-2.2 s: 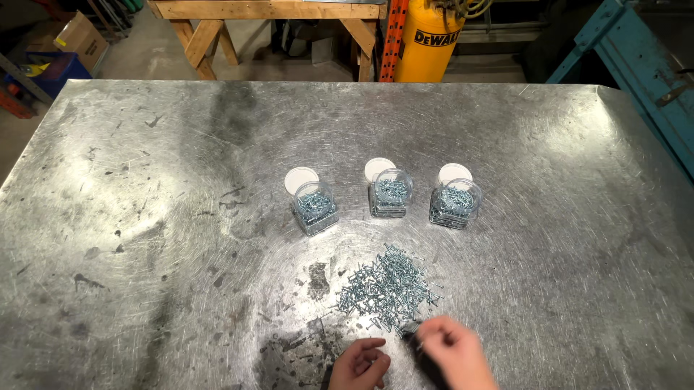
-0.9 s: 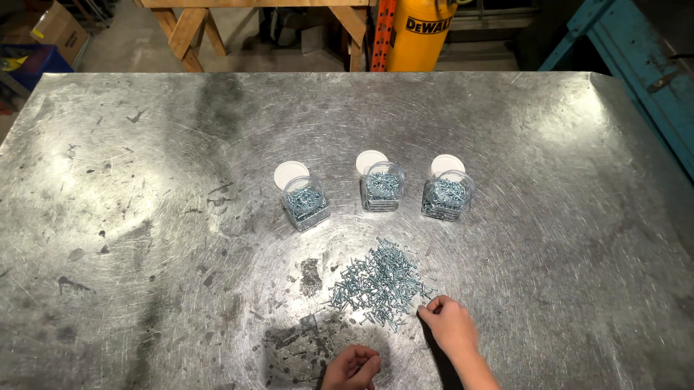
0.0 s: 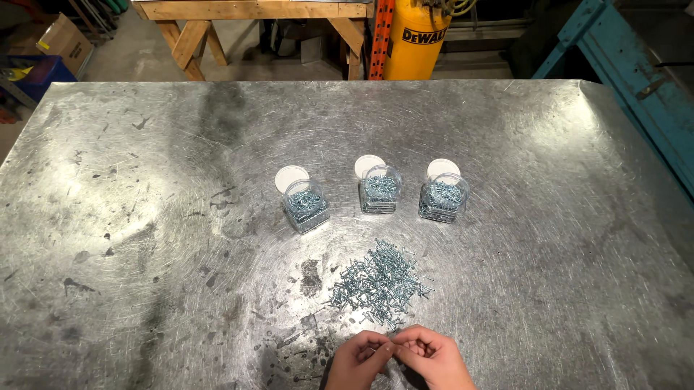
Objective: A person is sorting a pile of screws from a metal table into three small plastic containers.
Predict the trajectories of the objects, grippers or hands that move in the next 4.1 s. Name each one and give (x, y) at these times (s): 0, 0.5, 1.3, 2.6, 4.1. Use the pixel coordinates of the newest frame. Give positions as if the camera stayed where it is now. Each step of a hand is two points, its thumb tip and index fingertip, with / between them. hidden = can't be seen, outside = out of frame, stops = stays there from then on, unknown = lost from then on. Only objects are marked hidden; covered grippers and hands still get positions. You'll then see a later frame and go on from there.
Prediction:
small silver screw: (393, 342) (390, 342) (443, 273) hidden hidden
small silver screw: hidden hidden hidden (410, 312) (388, 361)
left hand: (392, 345)/(392, 348) (387, 348)/(387, 344) (385, 349)/(380, 331) (377, 357)/(376, 351) (386, 368)/(381, 365)
right hand: (393, 349)/(391, 343) (398, 339)/(395, 347) (450, 277)/(442, 280) (411, 316)/(411, 312) (395, 358)/(394, 361)

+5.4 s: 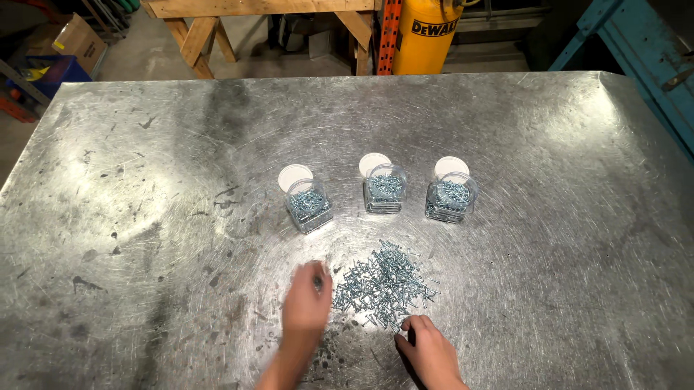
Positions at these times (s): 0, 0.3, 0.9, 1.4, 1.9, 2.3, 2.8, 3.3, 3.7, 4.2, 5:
small silver screw: (399, 333) (395, 333) (399, 340) (395, 347) (371, 348) (372, 348) (356, 308) hidden hidden hidden hidden
left hand: (327, 278)/(329, 281) (354, 348)/(354, 343) (380, 349)/(381, 351) (396, 352)/(396, 360) (375, 353)/(370, 359) (375, 353)/(372, 359) (354, 310)/(354, 308) (296, 192)/(300, 176) (286, 195)/(292, 185) (287, 199)/(287, 196) (290, 203)/(292, 199)
right hand: (396, 337)/(405, 335) (393, 336)/(404, 339) (404, 341)/(407, 348) (399, 350)/(398, 352) (430, 335)/(434, 325) (422, 323)/(424, 323) (425, 332)/(424, 323) (422, 339)/(418, 328) (423, 336)/(420, 326) (423, 337)/(420, 328) (425, 339)/(422, 331)

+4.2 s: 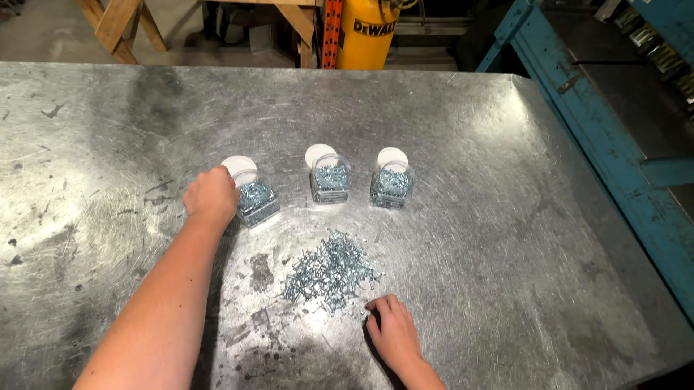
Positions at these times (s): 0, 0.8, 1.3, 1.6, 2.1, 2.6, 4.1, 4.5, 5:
small silver screw: hidden hidden hidden hidden hidden (361, 305) (355, 329) (356, 324) (343, 330)
left hand: (229, 191)/(229, 187) (233, 195)/(236, 191) (233, 191)/(239, 193) (235, 195)/(243, 187) (240, 191)/(246, 191) (252, 198)/(250, 191) (352, 337)/(351, 336) (354, 330)/(354, 329) (343, 336)/(340, 339)
right hand: (373, 317)/(369, 309) (375, 318)/(371, 312) (360, 303)/(360, 289) (357, 303)/(359, 292) (359, 309)/(365, 305) (361, 310)/(364, 310) (359, 329)/(356, 337) (359, 324)/(357, 333) (345, 328)/(346, 338)

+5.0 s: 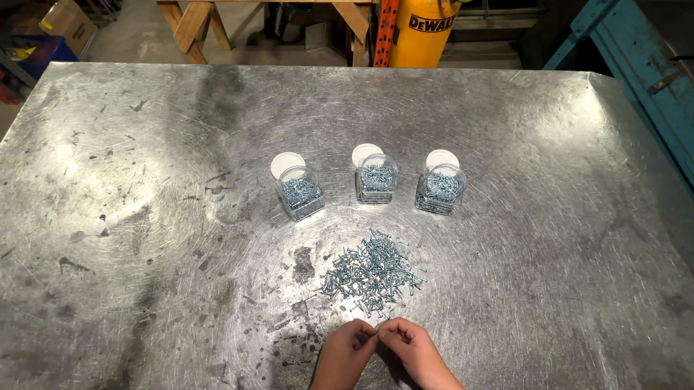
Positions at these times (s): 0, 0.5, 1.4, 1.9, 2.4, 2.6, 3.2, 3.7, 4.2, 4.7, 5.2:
small silver screw: (377, 333) (379, 335) (396, 319) (397, 179) (375, 176) hidden hidden hidden hidden hidden hidden
small silver screw: hidden hidden hidden hidden hidden hidden (396, 311) (391, 306) (395, 317) (383, 326) (379, 328)
left hand: (377, 338)/(374, 341) (377, 340)/(377, 339) (383, 339)/(376, 320) (381, 342)/(374, 330) (379, 340)/(371, 330) (376, 339)/(369, 330) (371, 346)/(369, 343) (368, 348)/(367, 348) (374, 343)/(375, 345) (381, 329)/(383, 331) (381, 334)/(379, 340)
right hand: (380, 331)/(380, 341) (385, 332)/(385, 341) (399, 320)/(398, 325) (399, 178)/(399, 182) (373, 176)/(375, 179) (385, 172)/(383, 167) (395, 315)/(398, 310) (390, 310)/(394, 309) (396, 318)/(395, 321) (382, 333)/(378, 331) (384, 332)/(379, 326)

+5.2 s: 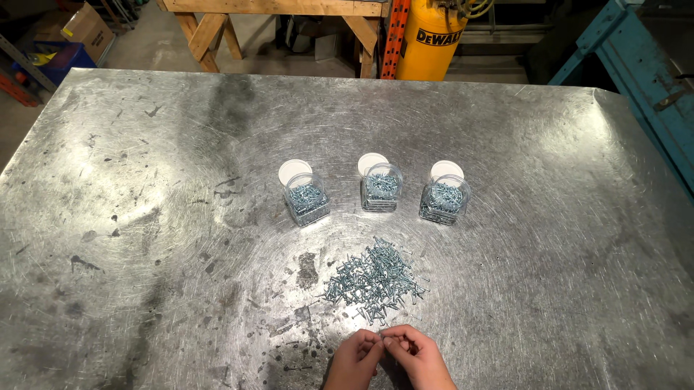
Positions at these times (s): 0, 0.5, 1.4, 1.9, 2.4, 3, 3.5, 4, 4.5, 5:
small silver screw: (382, 337) (383, 340) (465, 222) (458, 196) hidden hidden hidden hidden hidden hidden
small silver screw: hidden hidden hidden hidden hidden (382, 317) (382, 318) (380, 335) (377, 340) (375, 343)
left hand: (383, 343)/(382, 349) (381, 346)/(381, 339) (373, 346)/(372, 338) (365, 342)/(365, 335) (365, 342)/(365, 333) (363, 351)/(362, 342) (368, 346)/(369, 341) (379, 342)/(379, 336) (372, 344)/(373, 340) (371, 346)/(372, 340)
right hand: (386, 341)/(381, 335) (389, 339)/(390, 345) (466, 224)/(469, 233) (461, 198)/(462, 201) (398, 328)/(397, 323) (380, 322)/(384, 321) (382, 330)/(381, 320) (386, 338)/(383, 331) (384, 345)/(382, 345) (380, 346)/(382, 348)

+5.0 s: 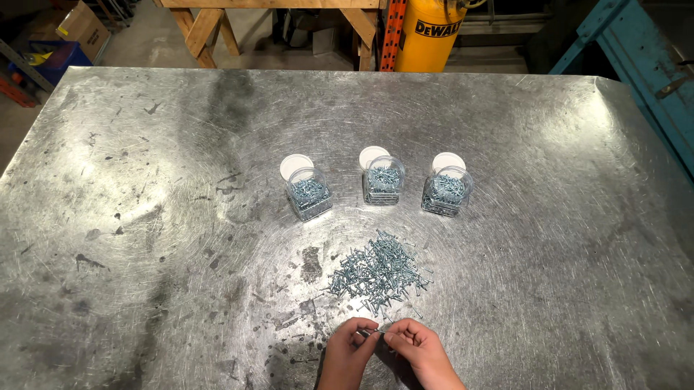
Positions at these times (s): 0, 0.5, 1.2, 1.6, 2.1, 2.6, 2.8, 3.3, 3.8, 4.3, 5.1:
small silver screw: (381, 333) (383, 330) (385, 332) (384, 330) (334, 273) (308, 188) (310, 190) hidden hidden hidden hidden
left hand: (377, 336)/(378, 330) (379, 335)/(379, 330) (382, 336)/(382, 329) (383, 337)/(382, 329) (333, 275)/(335, 275) (302, 191)/(307, 197) (303, 192)/(301, 204) (317, 281)/(323, 293) (359, 338)/(361, 340) (383, 329)/(384, 328) (384, 324)/(382, 319)
right hand: (386, 336)/(388, 338) (390, 333)/(387, 331) (392, 327)/(390, 341) (391, 327)/(390, 340) (396, 324)/(389, 317) (395, 338)/(390, 328) (400, 335)/(393, 330) (397, 334)/(400, 331) (393, 322)/(395, 322) (382, 336)/(377, 335) (394, 326)/(392, 330)

